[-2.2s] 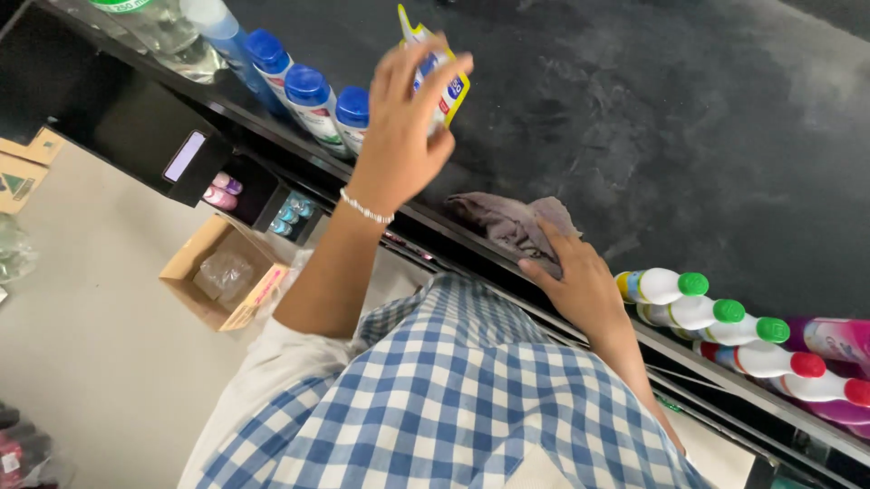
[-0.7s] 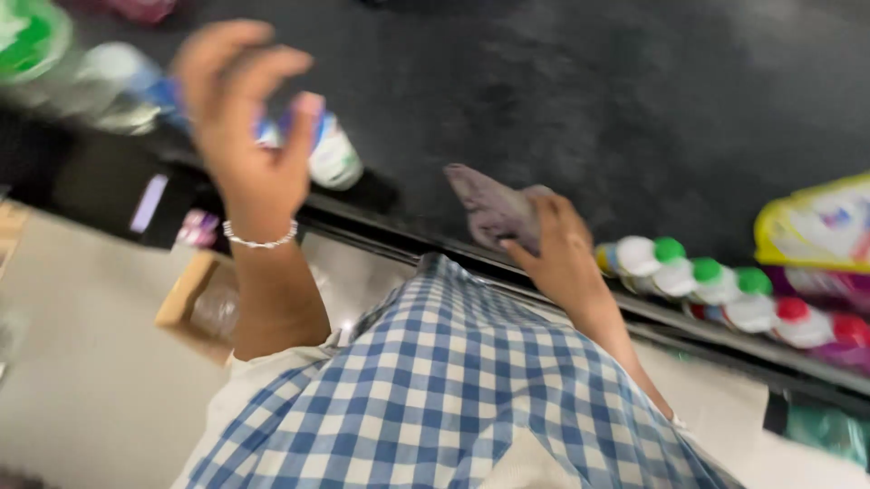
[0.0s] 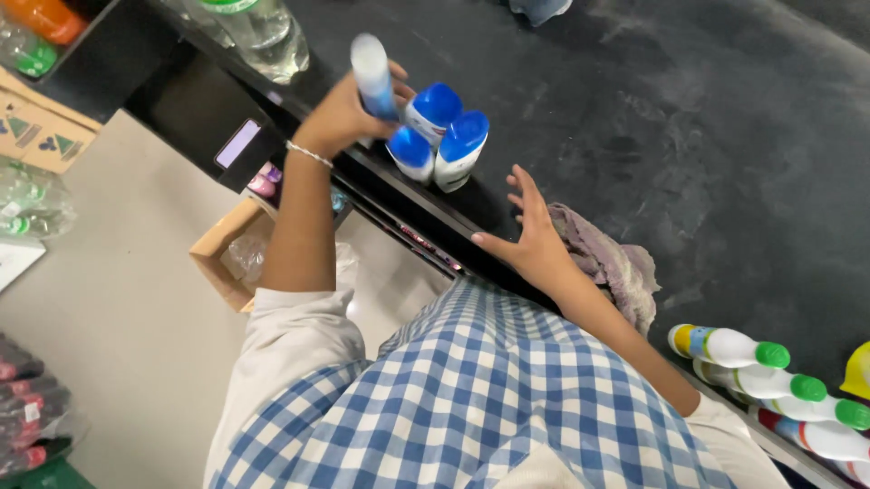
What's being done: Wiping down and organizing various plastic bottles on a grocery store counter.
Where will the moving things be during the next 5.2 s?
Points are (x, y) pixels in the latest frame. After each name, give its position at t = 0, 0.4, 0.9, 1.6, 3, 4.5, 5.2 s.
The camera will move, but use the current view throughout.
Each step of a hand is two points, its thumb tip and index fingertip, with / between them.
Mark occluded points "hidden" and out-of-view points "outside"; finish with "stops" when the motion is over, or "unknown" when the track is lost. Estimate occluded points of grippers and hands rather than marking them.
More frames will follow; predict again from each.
bunch of blue and white shampoo bottles: (424, 129) (595, 176) (737, 221) outside (797, 306) stops
purple-grey cleaning cloth: (608, 265) (608, 265) (608, 265) (608, 265) (539, 274) (566, 281) (524, 186)
left hand: (399, 134)/(395, 68) (594, 182)/(585, 140) (660, 276)/(746, 169) (837, 385)/outside (561, 236)/(555, 238) (553, 257)/(534, 241) (454, 187)/(438, 181)
right hand: (477, 238)/(516, 168) (543, 210)/(606, 163) (684, 246)/(796, 214) outside (573, 307)/(576, 255) (549, 295)/(548, 262) (495, 253)/(499, 239)

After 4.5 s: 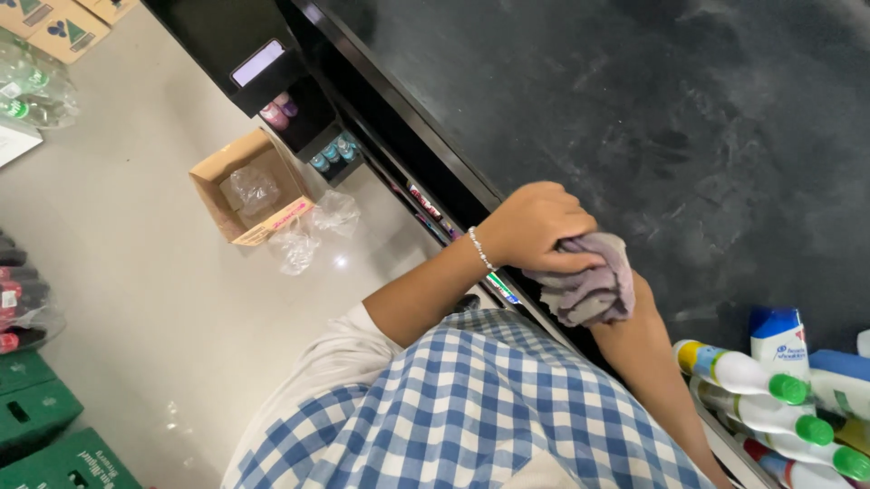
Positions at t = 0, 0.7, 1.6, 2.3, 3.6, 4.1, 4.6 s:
purple-grey cleaning cloth: (587, 278) (567, 173) (571, 213) (511, 342) (557, 430) (579, 438) (590, 388)
left hand: (596, 264)/(577, 241) (502, 167)/(484, 158) (537, 214)/(534, 192) (537, 337)/(550, 332) (647, 484)/(650, 473) outside/(683, 486) (692, 446)/(693, 434)
right hand: (579, 299)/(584, 263) (526, 242)/(533, 228) (528, 232)/(526, 200) (547, 385)/(587, 330) (672, 475)/(627, 453) outside/(663, 473) (725, 471)/(671, 425)

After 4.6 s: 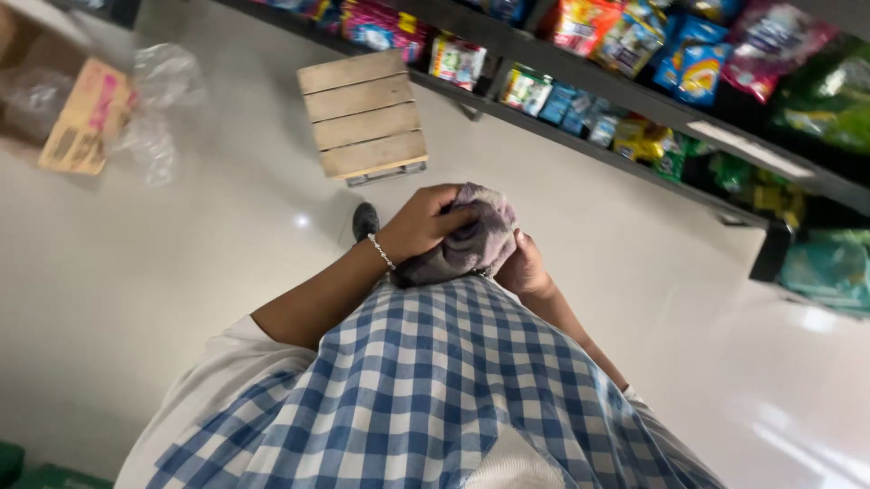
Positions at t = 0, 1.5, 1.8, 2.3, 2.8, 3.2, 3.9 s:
purple-grey cleaning cloth: (469, 235) (146, 68) (157, 33) (303, 98) (373, 228) (371, 268) (360, 285)
left hand: (473, 215)/(479, 205) (34, 12)/outside (113, 21)/outside (267, 73)/(305, 40) (363, 220)/(405, 219) (369, 270)/(402, 276) (359, 288)/(389, 295)
right hand: (520, 230)/(476, 213) (202, 50)/(198, 53) (198, 14)/(194, 13) (367, 130)/(368, 124) (390, 258)/(396, 244) (376, 300)/(383, 289) (359, 312)/(373, 298)

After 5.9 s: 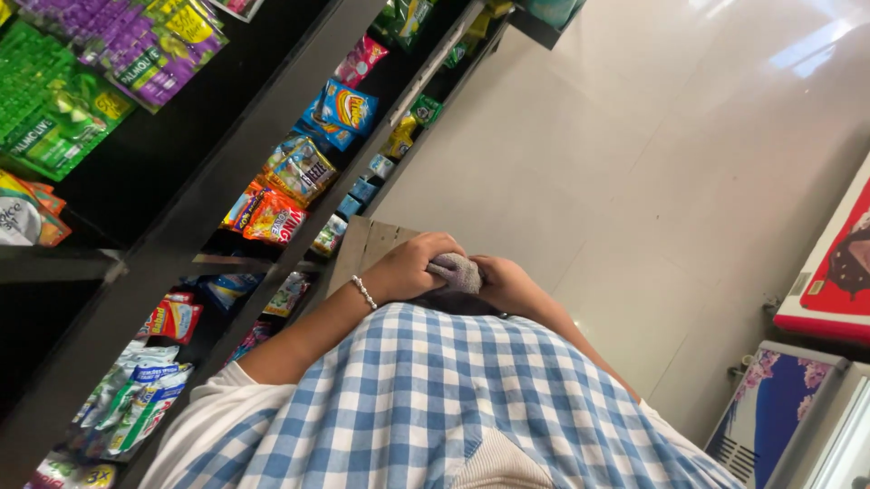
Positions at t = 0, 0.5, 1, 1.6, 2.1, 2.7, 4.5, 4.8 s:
purple-grey cleaning cloth: (457, 277) (471, 260) (455, 243) (382, 220) (348, 253) (323, 271) hidden outside
left hand: (448, 280)/(461, 261) (464, 259)/(477, 240) (437, 245)/(443, 215) (345, 210)/(345, 201) (337, 238)/(334, 225) (309, 262)/(306, 254) unknown
right hand: (469, 289)/(460, 268) (488, 272)/(477, 252) (487, 247)/(484, 232) (456, 208)/(448, 202) (423, 206)/(415, 206) (433, 210)/(423, 210) unknown

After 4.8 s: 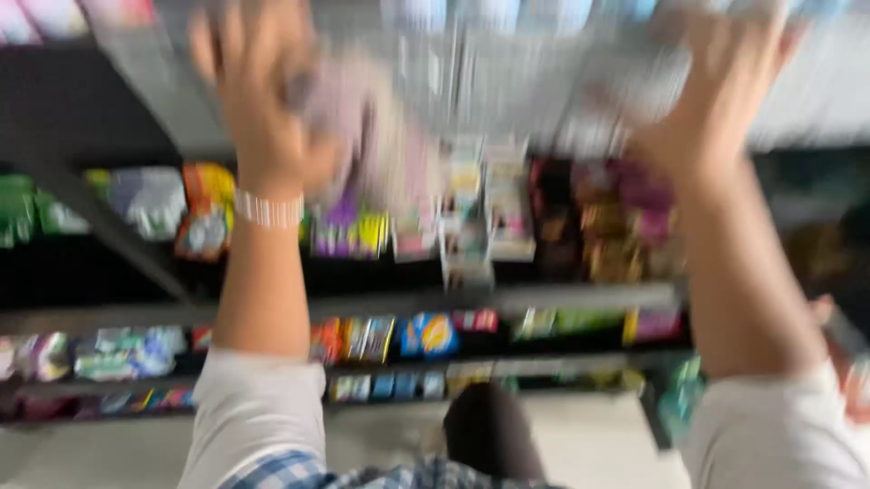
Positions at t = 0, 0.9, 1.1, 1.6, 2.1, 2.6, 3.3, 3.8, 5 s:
purple-grey cleaning cloth: (364, 129) (469, 322) (460, 336) (452, 326) (391, 228) (333, 254) (310, 281) (529, 218) (281, 288)
white bleach bottle with green cap: hidden (571, 253) (571, 253) (571, 253) (571, 253) (571, 253) (456, 236) (577, 154) (365, 337)
left hand: (329, 114)/(312, 55) (453, 306)/(434, 279) (448, 321)/(432, 299) (436, 303)/(433, 285) (372, 229)/(391, 206) (259, 257)/(305, 202) (175, 343)/(238, 239) (560, 260)/(485, 165) (284, 311)/(253, 232)

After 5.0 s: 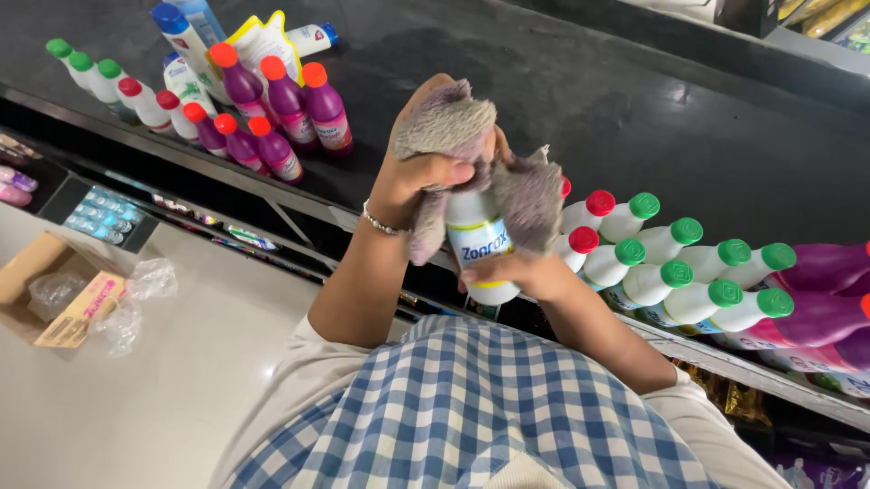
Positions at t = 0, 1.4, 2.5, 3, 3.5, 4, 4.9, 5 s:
purple-grey cleaning cloth: (469, 156) (385, 124) (338, 138) (362, 233) (305, 307) (230, 311) (259, 253) (262, 244)
white bleach bottle with green cap: (478, 238) (422, 183) (371, 161) (343, 155) stops
white bleach bottle with red cap: (619, 262) (619, 262) (455, 201) (396, 219) (324, 306) (308, 260) (324, 285) (317, 274)
left hand: (468, 173)/(467, 105) (405, 142)/(371, 99) (365, 155)/(314, 124) (366, 245)/(355, 196) (298, 291)/(306, 268) (196, 318)/(199, 293) (276, 256)/(221, 228) (279, 245)/(221, 225)
right hand: (472, 277)/(458, 245) (467, 230)/(467, 185) (453, 200)/(462, 167) (392, 224)/(388, 183) (305, 348)/(281, 288) (318, 309)/(305, 266) (334, 308)/(315, 269) (313, 309)/(302, 247)

